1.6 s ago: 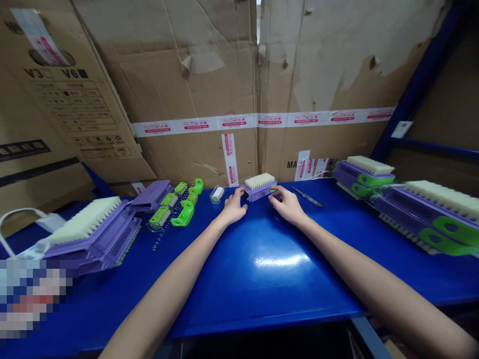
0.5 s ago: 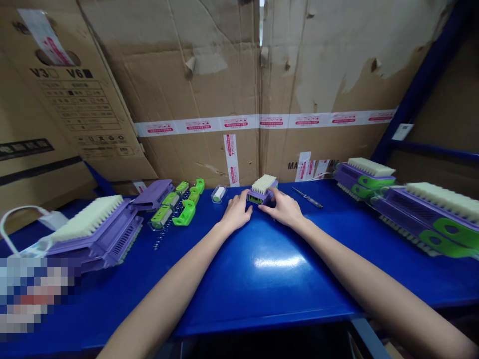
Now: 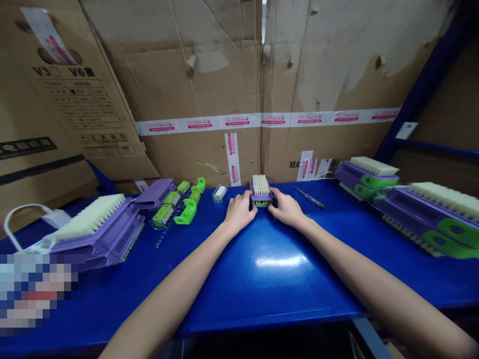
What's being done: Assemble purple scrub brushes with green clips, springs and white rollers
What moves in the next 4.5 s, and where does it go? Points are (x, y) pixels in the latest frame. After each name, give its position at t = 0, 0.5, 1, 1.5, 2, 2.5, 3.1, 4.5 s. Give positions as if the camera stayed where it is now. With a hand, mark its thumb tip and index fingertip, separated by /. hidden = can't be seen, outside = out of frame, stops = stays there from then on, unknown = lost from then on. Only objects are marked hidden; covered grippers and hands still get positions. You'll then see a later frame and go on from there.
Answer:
white roller in green holder: (219, 192) (219, 192) (219, 192) (219, 192) (225, 193) (226, 198) (224, 186) (237, 200)
clear plastic roller cover: (218, 195) (218, 195) (218, 195) (218, 195) (218, 195) (218, 195) (226, 183) hidden
left hand: (253, 205)/(252, 195) (246, 204)/(246, 195) (251, 207)/(250, 195) (249, 204)/(249, 191) (228, 192)/(223, 194) (219, 182)/(219, 188) (225, 183)/(224, 183) (242, 186)/(240, 191)
right hand: (271, 205)/(268, 189) (266, 209)/(259, 192) (267, 206)/(264, 195) (267, 204)/(265, 193) (267, 203)/(265, 194) (267, 202)/(265, 193) (267, 202)/(265, 194) (265, 208)/(257, 194)

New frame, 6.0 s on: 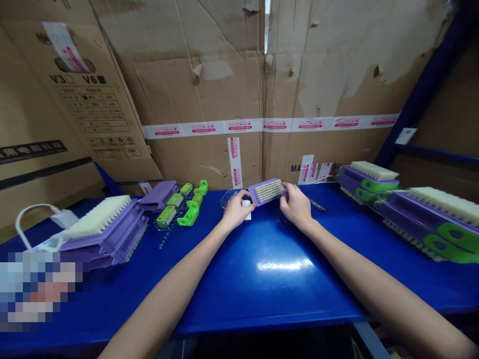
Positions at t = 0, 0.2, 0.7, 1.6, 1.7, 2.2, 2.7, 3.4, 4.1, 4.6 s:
white roller in green holder: (246, 208) (249, 209) (241, 204) (246, 200) stops
left hand: (255, 205)/(252, 199) (256, 206)/(256, 200) (247, 194)/(245, 196) (250, 205)/(250, 196) (249, 205)/(250, 196) (247, 202)/(244, 194) (248, 202)/(246, 190) (251, 205)/(246, 195) stops

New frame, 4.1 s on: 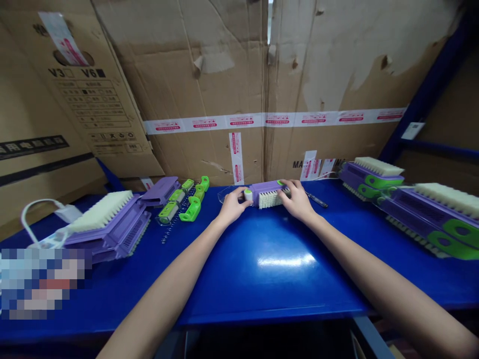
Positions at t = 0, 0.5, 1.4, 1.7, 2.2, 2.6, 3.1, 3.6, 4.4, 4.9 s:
purple scrub brush with green clip: (268, 194) (269, 195) (278, 198) (279, 200) (280, 201) (280, 199) (276, 197) stops
left hand: (252, 202)/(251, 190) (253, 199)/(250, 190) (259, 199)/(254, 187) (263, 214)/(257, 194) (259, 211)/(254, 193) (259, 210)/(256, 187) (246, 183)/(257, 191) (246, 183)/(253, 189) (248, 181)/(254, 186) (258, 195)/(252, 184)
right hand: (279, 190)/(279, 181) (281, 188)/(279, 181) (291, 182)/(283, 187) (292, 184)/(283, 188) (294, 188)/(284, 188) (298, 186)/(289, 188) (298, 184)/(291, 178) (284, 183)/(282, 182) (285, 182)/(284, 185) (284, 182)/(284, 187)

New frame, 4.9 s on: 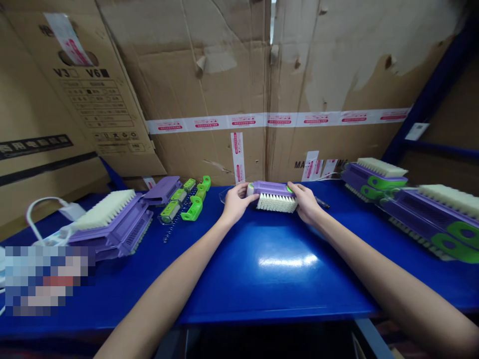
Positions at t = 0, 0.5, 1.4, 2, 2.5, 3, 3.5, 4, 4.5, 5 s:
clear plastic roller cover: (224, 196) (228, 195) (234, 193) (236, 195) (237, 196) (236, 199) (237, 193) (236, 187) (239, 187) (239, 189)
left hand: (259, 195)/(253, 185) (251, 191)/(242, 187) (229, 182)/(227, 183) (238, 201)/(239, 189) (236, 196)/(240, 192) (231, 194)/(232, 187) (234, 191)/(239, 191) (233, 187)/(231, 181) (245, 193)/(240, 180) (245, 195)/(241, 182)

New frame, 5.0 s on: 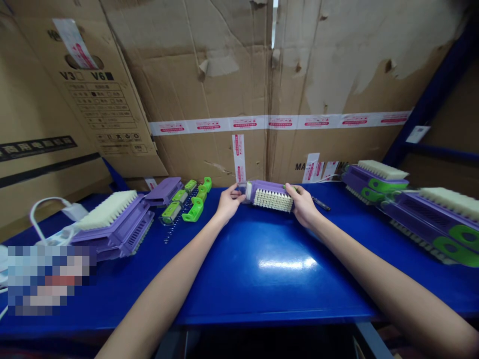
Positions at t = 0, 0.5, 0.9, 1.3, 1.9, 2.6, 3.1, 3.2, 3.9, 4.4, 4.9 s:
purple scrub brush with green clip: (272, 196) (272, 197) (270, 199) (269, 200) (269, 199) (267, 198) (265, 195) (265, 195) (264, 193) (262, 197) (260, 192)
left hand: (246, 196)/(243, 183) (246, 196)/(242, 181) (248, 199)/(246, 183) (252, 203)/(245, 185) (250, 197)/(247, 187) (247, 191)/(242, 195) (241, 194)/(241, 191) (241, 195)/(241, 192) (263, 202)/(242, 174) (279, 225)/(263, 185) (261, 210)/(264, 188)
right hand: (286, 183)/(285, 187) (286, 184)/(284, 187) (281, 187)/(281, 188) (287, 185)/(283, 188) (289, 187)/(285, 183) (286, 189)/(283, 182) (280, 194)/(282, 179) (276, 201)/(281, 179) (274, 192)/(274, 190) (268, 198)/(260, 199) (268, 200)/(263, 210)

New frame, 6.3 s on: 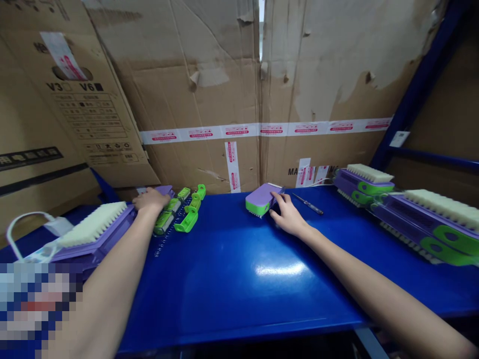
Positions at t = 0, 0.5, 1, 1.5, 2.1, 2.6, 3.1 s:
purple scrub brush with green clip: (263, 198) (263, 198) (263, 198) (258, 200) (251, 198) (177, 178) (161, 188)
purple scrub brush without clip: (162, 192) (163, 179) (231, 187) (231, 193) stops
left hand: (171, 195)/(152, 191) (173, 184)/(153, 177) (234, 190)/(222, 182) (269, 198)/(257, 187) (255, 201)/(248, 182) (187, 175)/(169, 163) (169, 185)/(148, 178)
right hand: (272, 210)/(272, 192) (271, 211)/(271, 192) (272, 211)/(271, 192) (277, 213)/(262, 203) (281, 211)/(270, 208) stops

